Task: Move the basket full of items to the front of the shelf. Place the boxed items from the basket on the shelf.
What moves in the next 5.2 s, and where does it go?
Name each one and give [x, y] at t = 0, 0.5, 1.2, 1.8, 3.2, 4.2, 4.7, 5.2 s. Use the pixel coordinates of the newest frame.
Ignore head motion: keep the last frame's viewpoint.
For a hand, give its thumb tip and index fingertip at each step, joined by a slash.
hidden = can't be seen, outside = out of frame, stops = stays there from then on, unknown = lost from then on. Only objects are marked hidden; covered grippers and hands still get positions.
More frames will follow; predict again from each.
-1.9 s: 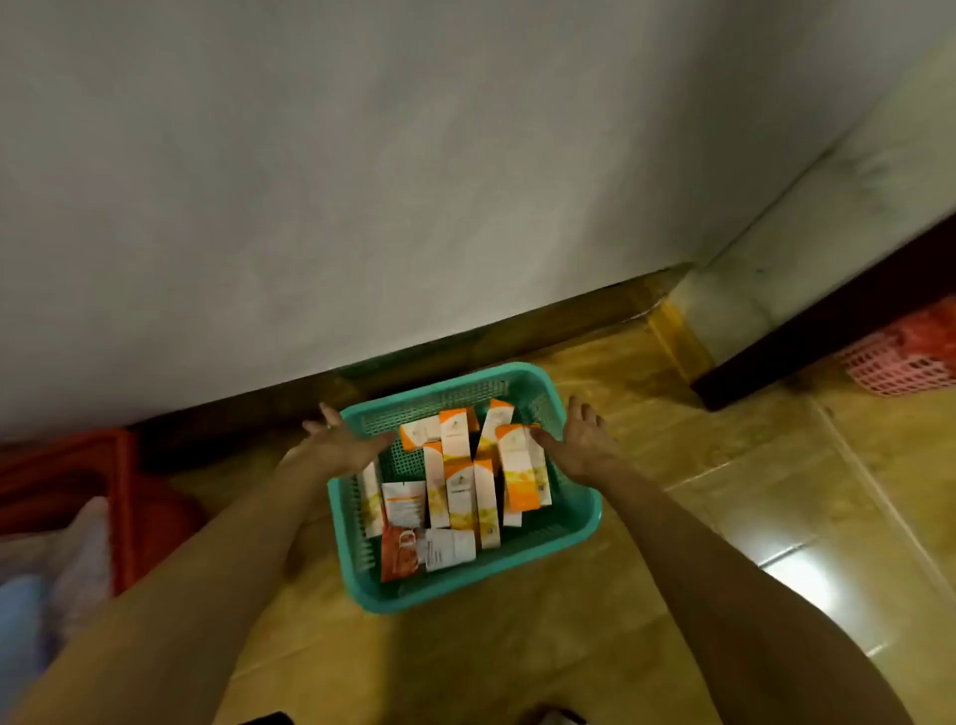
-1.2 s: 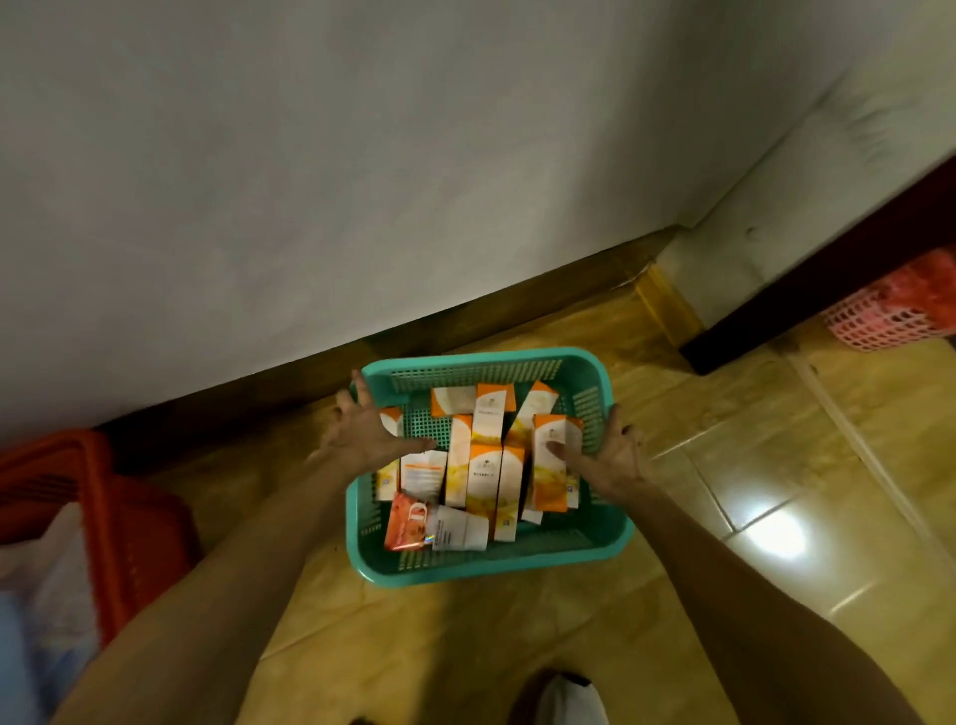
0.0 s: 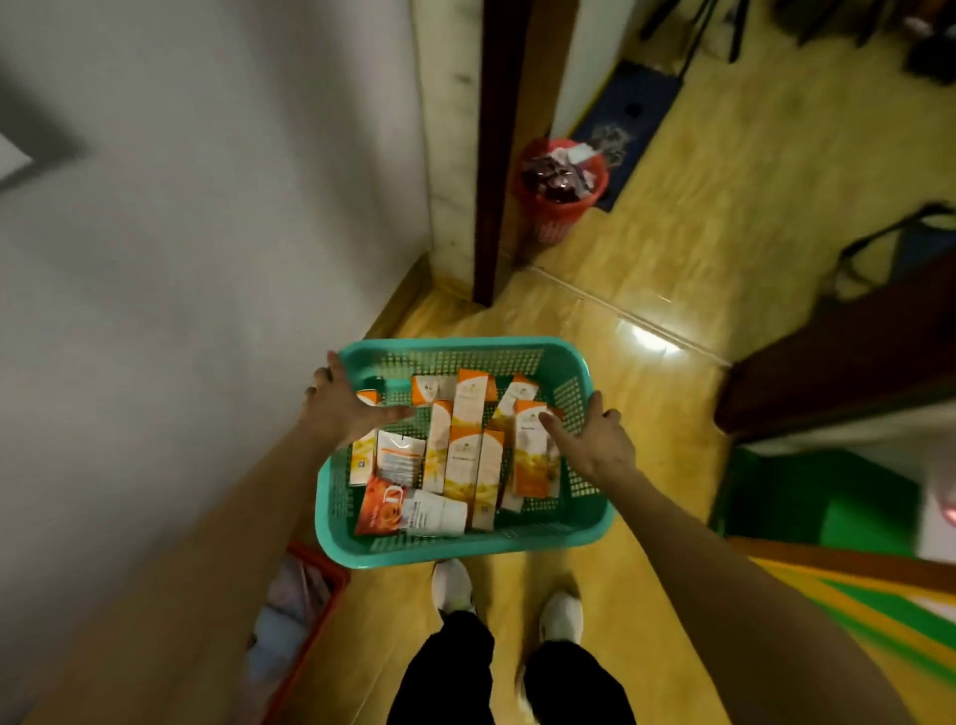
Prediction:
teal plastic basket: [463, 451] [713, 632] outside outside outside outside outside outside
left hand: [414, 411]/[328, 349] [692, 576]/[604, 434] outside outside outside outside outside outside
right hand: [542, 414]/[596, 391] [873, 676]/[931, 660] outside outside outside outside outside outside

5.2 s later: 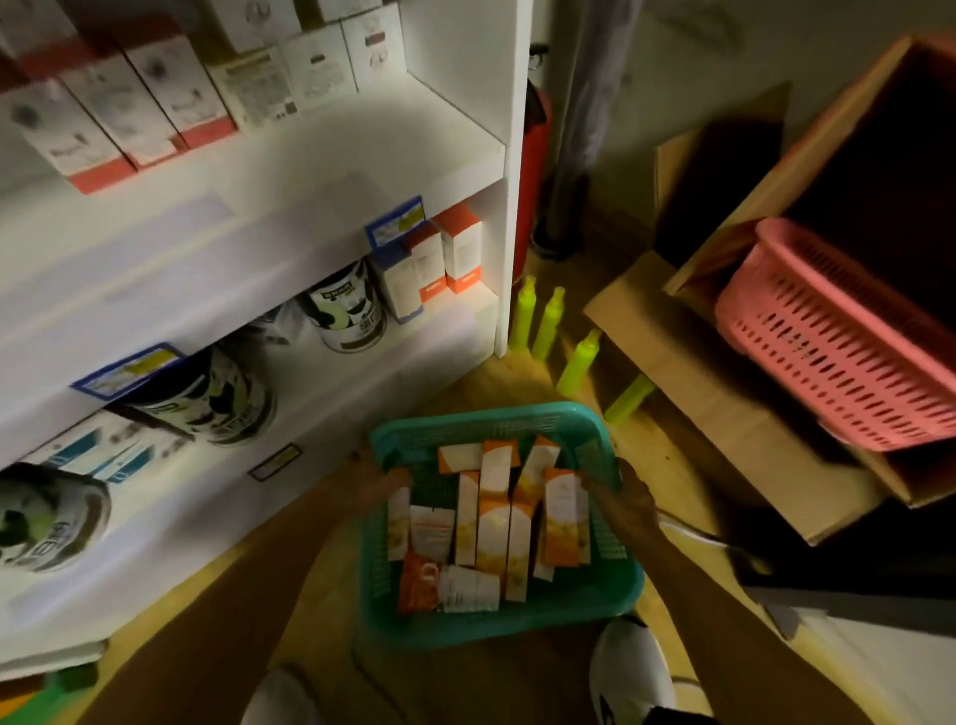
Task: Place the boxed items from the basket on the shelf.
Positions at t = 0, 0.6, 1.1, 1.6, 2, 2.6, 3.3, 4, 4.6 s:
orange and white box: [493, 535] [493, 535] [494, 536] [493, 541] [456, 479] [286, 359] outside outside outside
orange and white box: [562, 517] [562, 517] [563, 534] [562, 545] [521, 511] [297, 460] hidden hidden hidden
left hand: [410, 479]/[403, 462] [501, 513]/[500, 483] [489, 517]/[496, 486] [496, 555]/[497, 503] [457, 487]/[464, 467] [236, 379]/[219, 293] unknown
right hand: [581, 470]/[611, 462] [536, 494]/[557, 450] [539, 520]/[546, 495] [559, 552]/[558, 516] [518, 494]/[542, 485] [268, 399]/[357, 364] unknown

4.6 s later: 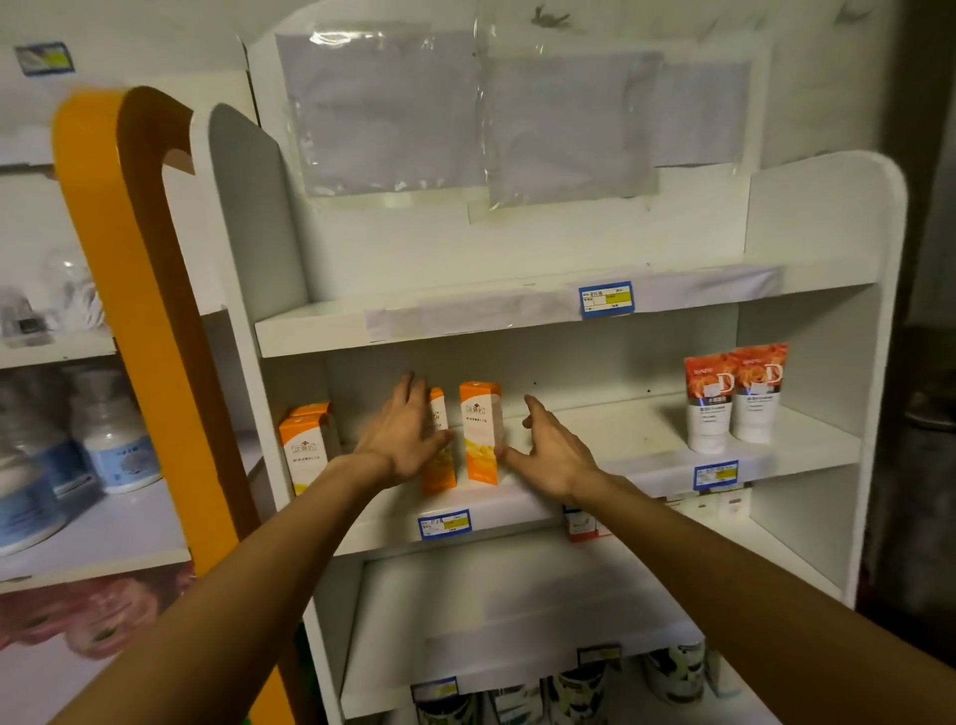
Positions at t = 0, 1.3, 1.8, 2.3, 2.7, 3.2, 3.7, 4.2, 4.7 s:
orange and white box: [436, 442] hidden hidden hidden hidden [413, 415] stops
orange and white box: outside outside outside outside outside outside [600, 583] [452, 442] [443, 430]
orange and white box: outside outside outside outside outside outside [653, 617] [514, 450] [485, 424]
left hand: [454, 431]/[422, 369] outside outside outside outside outside [617, 625]/[592, 574] [451, 471]/[435, 439] [439, 447]/[432, 422]
right hand: [489, 446]/[526, 393] outside outside outside outside outside [665, 581]/[656, 546] [531, 407]/[528, 384] [492, 394]/[494, 373]

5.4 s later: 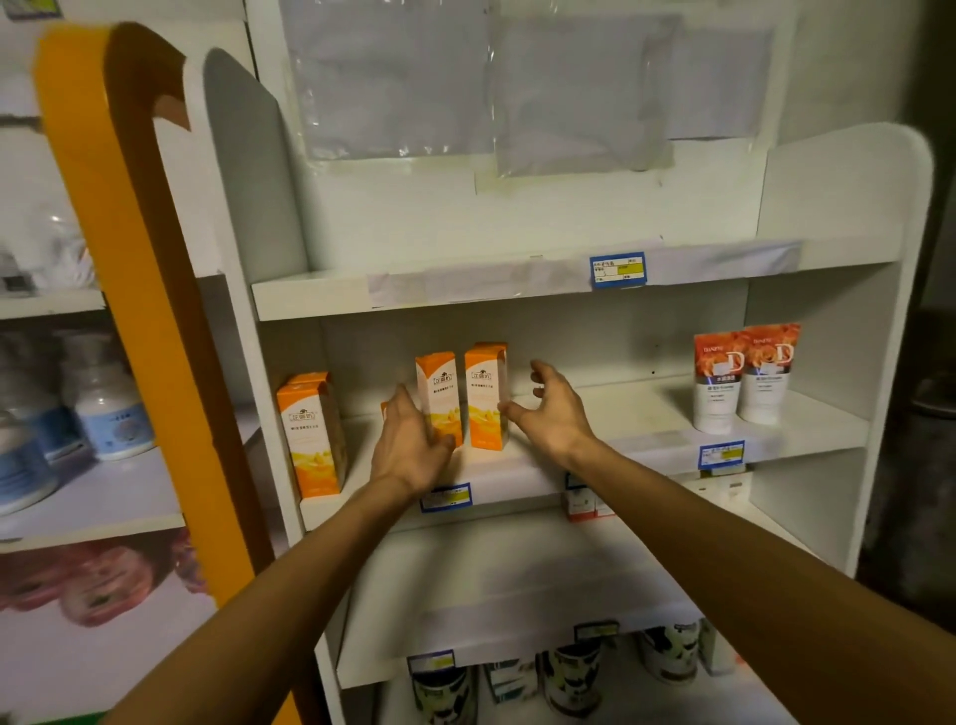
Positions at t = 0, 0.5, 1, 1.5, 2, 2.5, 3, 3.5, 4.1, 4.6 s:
orange and white box: outside outside outside outside outside outside outside outside outside [579, 604]
orange and white box: outside outside outside outside outside outside outside outside outside [650, 613]
left hand: [453, 437]/[419, 396] [560, 541]/[521, 473] outside/[713, 708] outside outside outside outside outside outside/[711, 675] [590, 580]/[579, 529]
right hand: [500, 403]/[533, 359] [613, 498]/[622, 460] outside outside outside outside outside outside outside/[802, 709] [656, 560]/[656, 518]

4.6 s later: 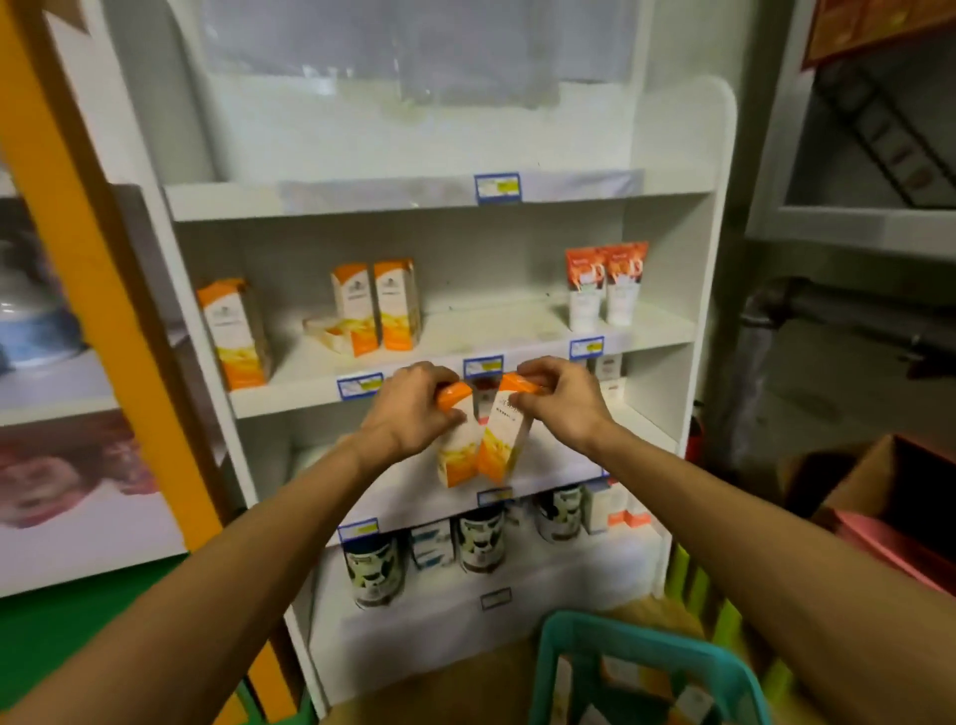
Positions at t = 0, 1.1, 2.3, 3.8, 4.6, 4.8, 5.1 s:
orange and white box: [459, 435] [370, 301] [359, 301] stops
orange and white box: [505, 429] [405, 303] stops
orange and white box: [635, 676] [635, 676] [635, 676] [638, 684] [597, 678] [590, 667] [576, 617]
orange and white box: [689, 707] [689, 707] [689, 707] [671, 724] outside outside [646, 661]
left hand: [466, 416]/[461, 385] [374, 278]/[367, 254] [593, 481]/[580, 439] [629, 703]/[619, 669] [600, 683]/[585, 654] [597, 661]/[582, 633] [586, 620]/[574, 582]
right hand: [514, 400]/[518, 373] [398, 270]/[410, 247] [616, 476]/[627, 441] [667, 713]/[698, 695] outside/[681, 704] [666, 724]/[676, 697] [644, 652]/[654, 629]

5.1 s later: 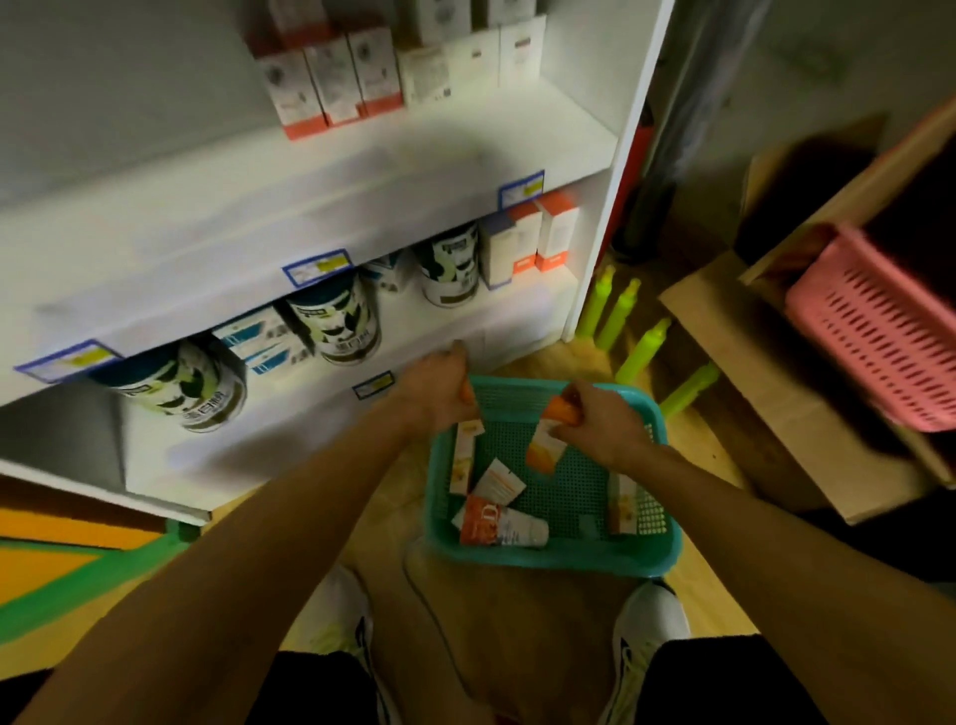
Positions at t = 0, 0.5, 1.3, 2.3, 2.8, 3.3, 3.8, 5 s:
orange and white box: [468, 408] [360, 343] hidden outside outside outside hidden hidden
orange and white box: [551, 435] [459, 323] outside outside outside outside hidden hidden
left hand: [479, 412]/[464, 368] [350, 334]/[360, 238] unknown
right hand: [548, 432]/[563, 403] [452, 299]/[474, 246] unknown

